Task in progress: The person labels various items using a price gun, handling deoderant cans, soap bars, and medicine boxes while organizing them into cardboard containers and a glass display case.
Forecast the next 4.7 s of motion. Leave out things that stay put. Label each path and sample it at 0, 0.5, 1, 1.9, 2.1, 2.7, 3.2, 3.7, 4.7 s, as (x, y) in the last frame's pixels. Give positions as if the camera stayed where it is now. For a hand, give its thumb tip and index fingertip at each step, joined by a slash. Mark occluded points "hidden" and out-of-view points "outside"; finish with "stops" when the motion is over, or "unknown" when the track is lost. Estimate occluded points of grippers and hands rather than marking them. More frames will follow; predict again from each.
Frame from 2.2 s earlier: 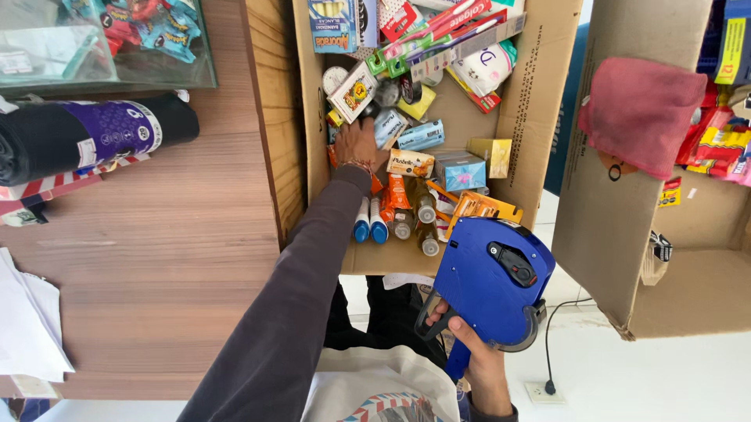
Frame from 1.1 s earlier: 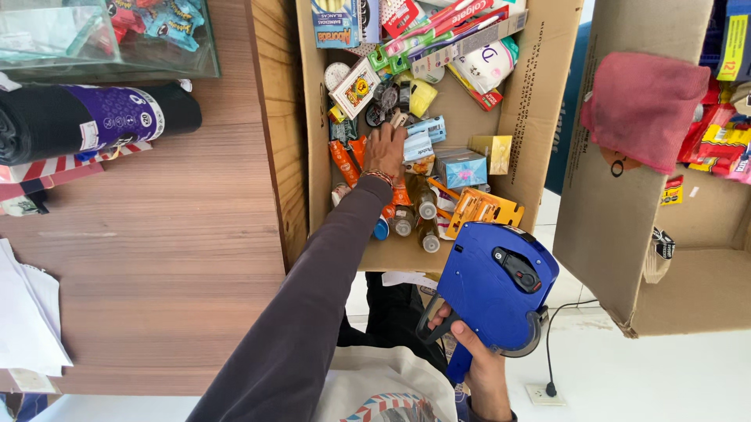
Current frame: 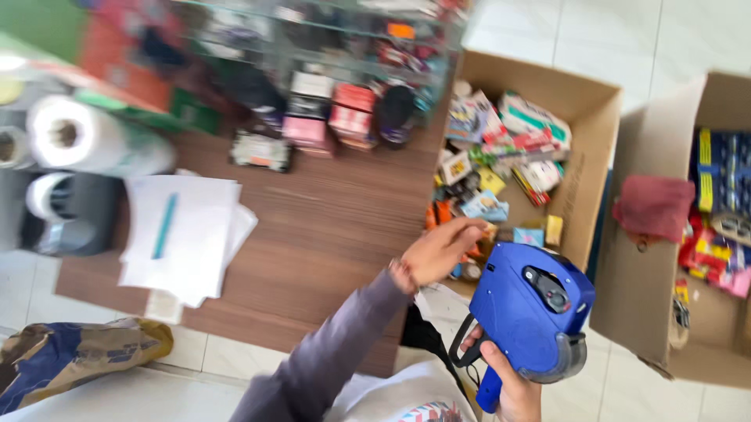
blue price gun: (528, 314) (313, 310) (271, 334) (265, 336) (275, 328) (295, 315) (300, 292) (310, 270) (304, 281)
left hand: (477, 229)/(488, 224) (282, 253)/(313, 252) (262, 269)/(293, 271) (259, 271)/(284, 281) (259, 270)/(287, 270) (297, 250)/(324, 246) (300, 225)/(324, 218) (307, 210)/(328, 207) (307, 217)/(327, 213)
right hand: (486, 341)/(479, 334) (314, 397)/(317, 323) (285, 320)/(286, 299) (286, 319)/(285, 301) (301, 316)/(305, 294) (300, 304)/(307, 290) (293, 279)/(296, 263) (319, 258)/(328, 241) (301, 277)/(306, 261)

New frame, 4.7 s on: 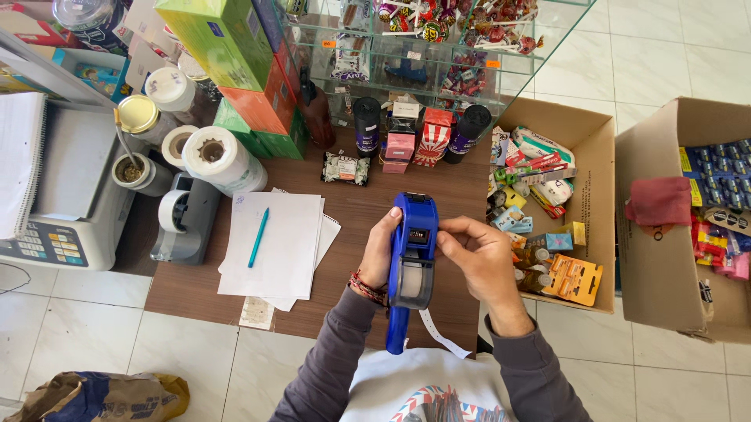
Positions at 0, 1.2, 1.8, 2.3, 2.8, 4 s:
left hand: (399, 212)/(412, 210) (409, 218)/(421, 221) (408, 213)/(425, 217) (407, 219)/(422, 225) (406, 217)/(422, 221) (407, 217)/(422, 219)
right hand: (437, 235)/(436, 225) (463, 237)/(449, 251) (458, 231)/(446, 251) (460, 235)/(448, 253) (458, 232)/(445, 250) (456, 236)/(444, 236)

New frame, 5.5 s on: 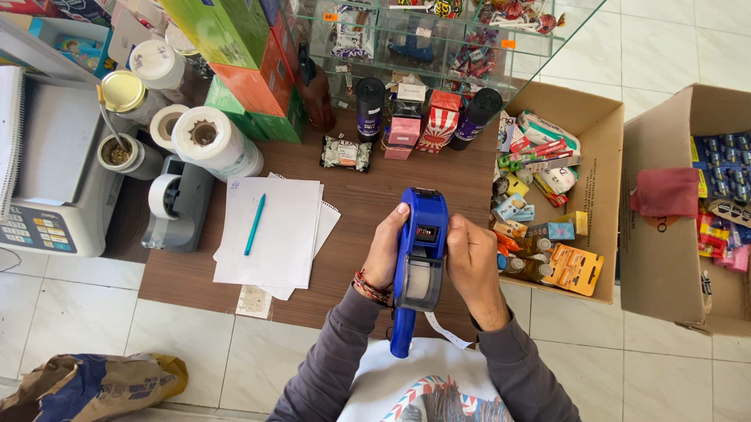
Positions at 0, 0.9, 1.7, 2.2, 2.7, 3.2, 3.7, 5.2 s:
blue price gun: (420, 257) (422, 256) (419, 257) (421, 257) (424, 258) (421, 261) (417, 270) (401, 264)
left hand: (407, 210)/(422, 209) (406, 208)/(421, 212) (403, 210)/(418, 212) (409, 212)/(423, 213) (407, 211)/(420, 214) (405, 215)/(420, 216) (405, 219)/(419, 223) (387, 215)/(403, 219)
right hand: (459, 218)/(453, 253) (463, 224)/(448, 237) (459, 224)/(448, 248) (453, 213)/(453, 254) (463, 229)/(448, 242) (457, 222)/(454, 260) (460, 238)/(444, 249) (439, 230)/(426, 250)

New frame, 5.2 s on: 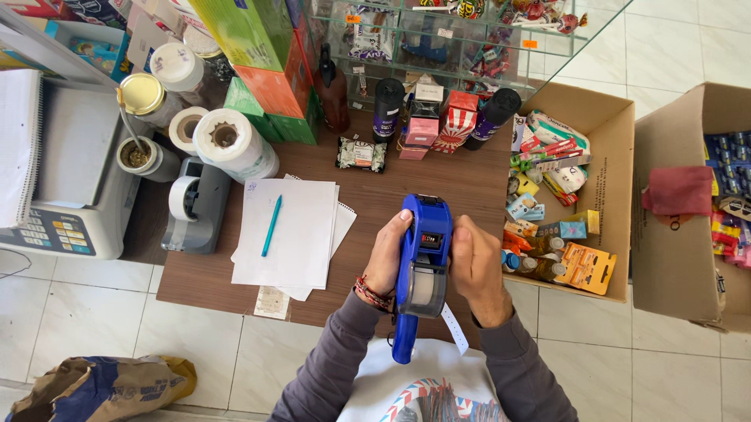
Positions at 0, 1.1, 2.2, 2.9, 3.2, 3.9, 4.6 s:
blue price gun: (424, 263) (432, 266) (606, 281) (620, 312) (623, 308) (623, 301) (619, 288)
light blue Plusbelle soap bar: (521, 205) (521, 205) (521, 205) (521, 205) (521, 205) (531, 205) (535, 221)
left hand: (407, 215)/(422, 218) (415, 216)/(429, 223) (573, 205)/(577, 235) (516, 222)/(506, 204) (510, 228)/(508, 198) (532, 219)/(528, 192) (532, 236)/(542, 209)
right hand: (466, 228)/(451, 249) (465, 236)/(458, 258) (589, 309)/(570, 296) (613, 326)/(585, 320) (618, 319)/(592, 313) (617, 318)/(590, 307) (600, 318)/(575, 299)

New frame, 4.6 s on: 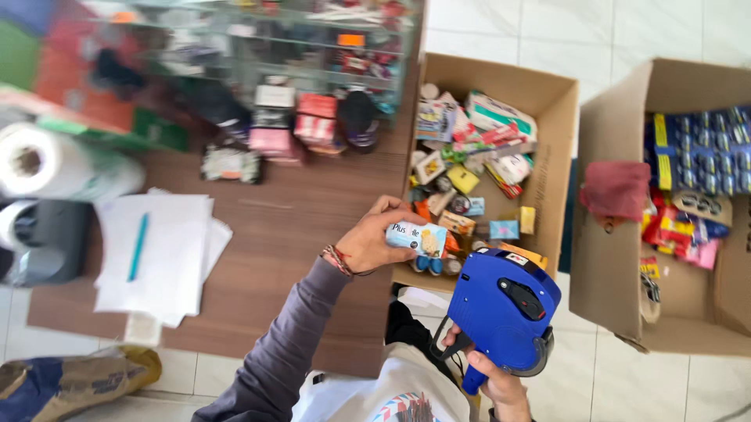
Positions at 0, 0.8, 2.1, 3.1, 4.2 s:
blue price gun: (501, 314) (361, 299) (353, 277) (367, 275) (413, 295)
light blue Plusbelle soap bar: (417, 238) (279, 239) (279, 236) (296, 234) (318, 228)
left hand: (414, 255)/(425, 224) (247, 225)/(279, 191) (253, 217)/(282, 193) (298, 228)/(302, 198) (326, 214)/(308, 204)
right hand: (471, 350)/(459, 323) (333, 350)/(327, 324) (328, 318)/(324, 309) (338, 313)/(335, 306) (398, 334)/(393, 325)

